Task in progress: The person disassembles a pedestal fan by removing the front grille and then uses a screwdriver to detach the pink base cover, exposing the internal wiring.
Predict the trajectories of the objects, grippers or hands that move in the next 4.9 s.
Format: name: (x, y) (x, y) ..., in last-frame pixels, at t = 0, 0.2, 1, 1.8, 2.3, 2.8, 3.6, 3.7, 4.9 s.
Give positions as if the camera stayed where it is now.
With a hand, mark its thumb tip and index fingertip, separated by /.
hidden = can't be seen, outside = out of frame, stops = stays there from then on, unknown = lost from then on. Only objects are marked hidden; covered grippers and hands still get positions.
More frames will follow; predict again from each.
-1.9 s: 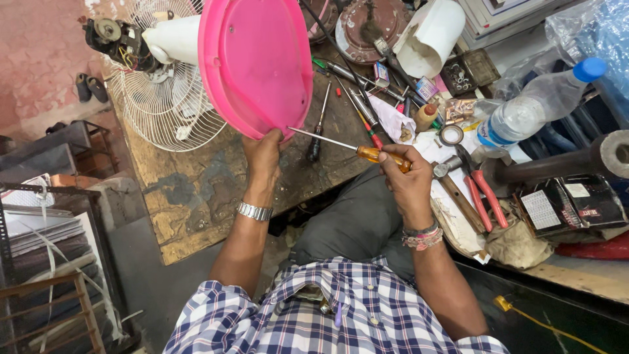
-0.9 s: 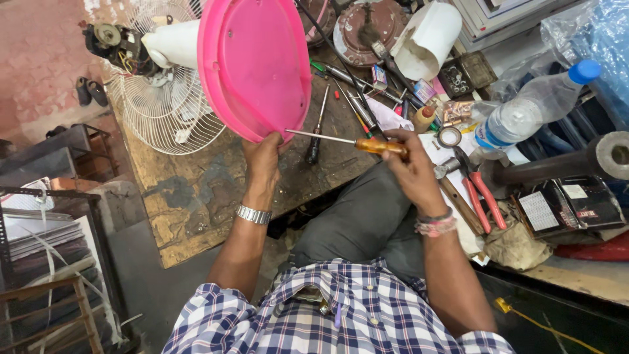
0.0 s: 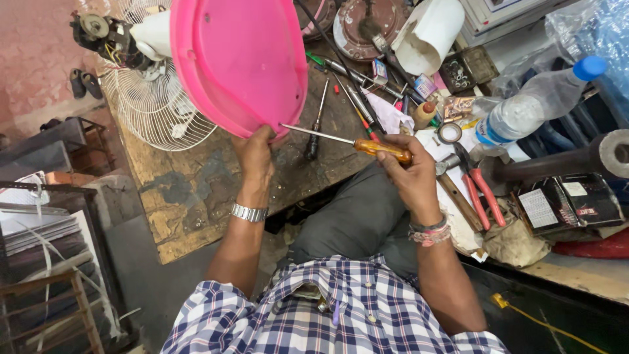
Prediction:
pink fan base cover: (240, 57) (228, 54) (225, 51) (218, 51) (216, 50) (222, 54) stops
white fan body with motor: (155, 35) (142, 33) (138, 31) (122, 38) (121, 31) (131, 33) (138, 40) stops
amber-handled screwdriver: (354, 144) (364, 141) (348, 150) (402, 122) (417, 110) (425, 124) (353, 113) (353, 128) (353, 128)
black-handled screwdriver: (317, 122) (317, 122) (317, 122) (317, 122) (317, 122) (317, 122) (317, 119) (318, 120) (369, 138)
right hand: (381, 154)/(386, 139) (393, 152)/(398, 142) (363, 171)/(372, 159) (396, 136)/(389, 139) (391, 137)/(385, 139) (398, 163)/(404, 156) (312, 150)/(306, 137) (318, 146)/(316, 129) (409, 154)/(428, 136)

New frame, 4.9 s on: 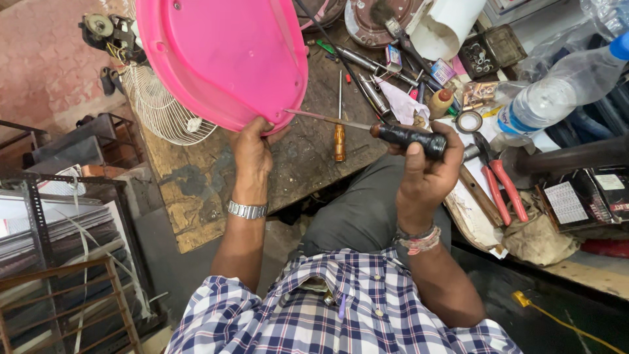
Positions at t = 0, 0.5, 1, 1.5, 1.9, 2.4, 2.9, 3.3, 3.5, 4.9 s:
pink fan base cover: (223, 47) (225, 46) (233, 47) (231, 47) (235, 50) (236, 47) (236, 50) (235, 50) (235, 49) (251, 63)
white fan body with motor: (135, 37) (138, 34) (145, 33) (143, 32) (146, 34) (147, 32) (149, 37) (147, 35) (147, 35) (166, 51)
black-handled screwdriver: (374, 130) (356, 131) (345, 117) (343, 121) (343, 123) (343, 123) (345, 128) (356, 117) (364, 102) outside
left hand: (266, 119)/(256, 102) (268, 119)/(265, 106) (271, 119)/(274, 115) (271, 119)/(274, 111) (272, 122)/(270, 107) (271, 121)/(273, 112) (274, 123)/(270, 108) (274, 122)/(269, 107) (275, 122)/(264, 106) (283, 134)/(277, 117)
right hand: (414, 146)/(436, 126) (389, 142)/(405, 131) (366, 126)/(379, 107) (377, 121)/(380, 98) (371, 122)/(373, 99) (369, 133)/(382, 101) (380, 126)/(379, 106) (374, 131)/(382, 114) (388, 116)/(396, 104) outside

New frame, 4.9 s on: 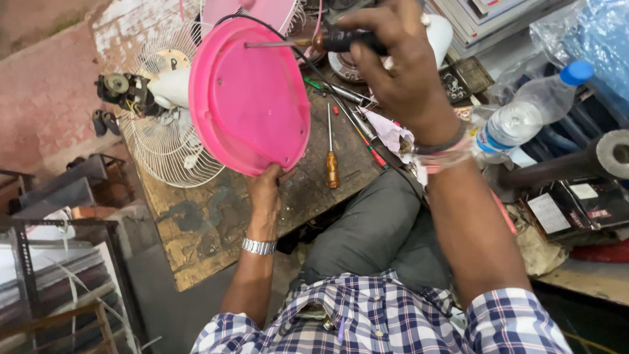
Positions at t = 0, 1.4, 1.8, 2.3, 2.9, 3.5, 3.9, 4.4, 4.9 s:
pink fan base cover: (250, 98) (249, 92) (248, 89) (252, 92) (254, 92) (246, 90) (231, 85) stops
white fan body with motor: (171, 90) (169, 85) (169, 80) (172, 83) (176, 82) (169, 79) (144, 78) (147, 77) (152, 81)
black-handled screwdriver: (318, 41) (328, 50) (358, 130) (361, 144) (365, 134) (361, 132) (377, 128) (366, 133) (362, 128)
right hand: (353, 43)/(358, 15) (360, 63)/(371, 28) (374, 143)/(379, 131) (382, 148)/(386, 143) (387, 132)/(391, 126) (382, 135)/(390, 126) (400, 138)/(407, 130) (385, 142)/(392, 134) (384, 133)/(404, 109)

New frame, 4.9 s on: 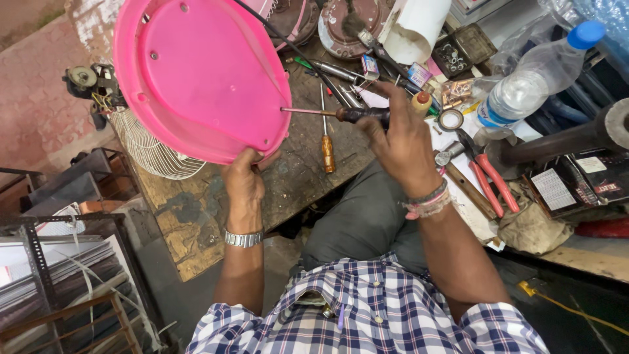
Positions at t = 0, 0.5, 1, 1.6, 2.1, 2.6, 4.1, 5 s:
pink fan base cover: (202, 79) (213, 72) (222, 78) (226, 80) (235, 83) (242, 87) (258, 86) (265, 102)
white fan body with motor: (110, 81) (129, 75) (138, 78) (143, 81) (151, 81) (156, 85) (174, 84) (182, 97)
black-handled screwdriver: (339, 114) (343, 114) (344, 116) (346, 122) (343, 123) (348, 124) (322, 129) (325, 141)
left hand: (255, 150)/(254, 135) (259, 149)/(256, 137) (262, 153)/(259, 138) (264, 153)/(253, 137) (267, 154)/(259, 136) (270, 155)/(258, 136) (283, 150)/(277, 137) (284, 179)/(275, 152)
right hand: (363, 118)/(383, 90) (380, 115)/(382, 112) (378, 110)/(378, 88) (387, 111)/(383, 108) (375, 119)/(377, 101) (379, 124)/(381, 108) (315, 128)/(305, 142) (248, 157)/(281, 100)

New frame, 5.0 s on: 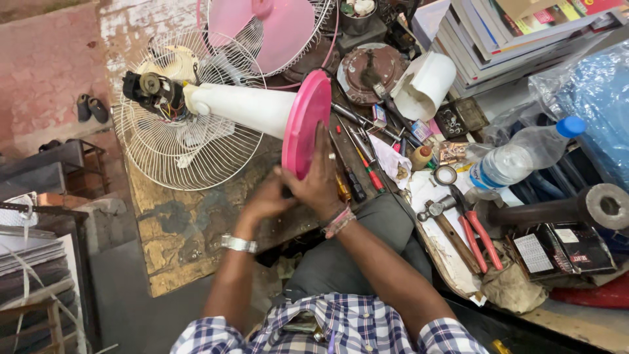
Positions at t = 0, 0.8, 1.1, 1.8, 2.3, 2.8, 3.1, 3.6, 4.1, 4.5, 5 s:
pink fan base cover: (307, 125) (338, 129) (337, 129) (338, 131) (337, 125) (332, 129) (334, 128) (336, 124) (334, 125) (329, 125) (319, 120)
white fan body with motor: (231, 105) (236, 96) (247, 100) (247, 100) (247, 100) (240, 102) (245, 101) stops
amber-handled screwdriver: (337, 177) (337, 177) (339, 174) (341, 170) (340, 170) (339, 170) (339, 170) (339, 170) (339, 170) (339, 170) (344, 165)
left hand: (298, 199)/(295, 172) (297, 85)/(292, 82) (306, 145)/(297, 126) (325, 179)/(308, 159) (321, 185)/(305, 160) (305, 156)/(282, 136) (313, 150)/(268, 123) (311, 143)/(287, 116) (312, 145)/(286, 120) (321, 186)/(303, 171) (315, 180)/(304, 182)
right hand: (278, 171)/(323, 125) (335, 121)/(370, 93) (331, 116)/(353, 89) (349, 155)/(345, 152) (316, 181)/(334, 151) (299, 186)/(334, 150) (302, 183)/(320, 148) (310, 180)/(318, 167) (305, 185)/(326, 154) (322, 186)/(332, 158) (327, 183)/(335, 177)

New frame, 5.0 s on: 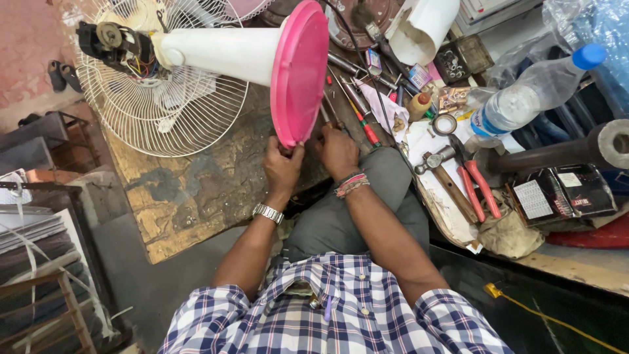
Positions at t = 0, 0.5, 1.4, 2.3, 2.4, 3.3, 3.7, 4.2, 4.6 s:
black-handled screwdriver: (339, 122) (339, 122) (339, 122) (339, 122) (339, 123) (346, 160) (349, 140) stops
right hand: (315, 144)/(323, 137) (315, 143)/(322, 137) (326, 153)/(332, 122) (334, 155)/(345, 130) (347, 141)/(346, 122) (371, 173)/(370, 161) (380, 128)/(377, 137) (375, 140)/(373, 130) (368, 153)/(373, 135)

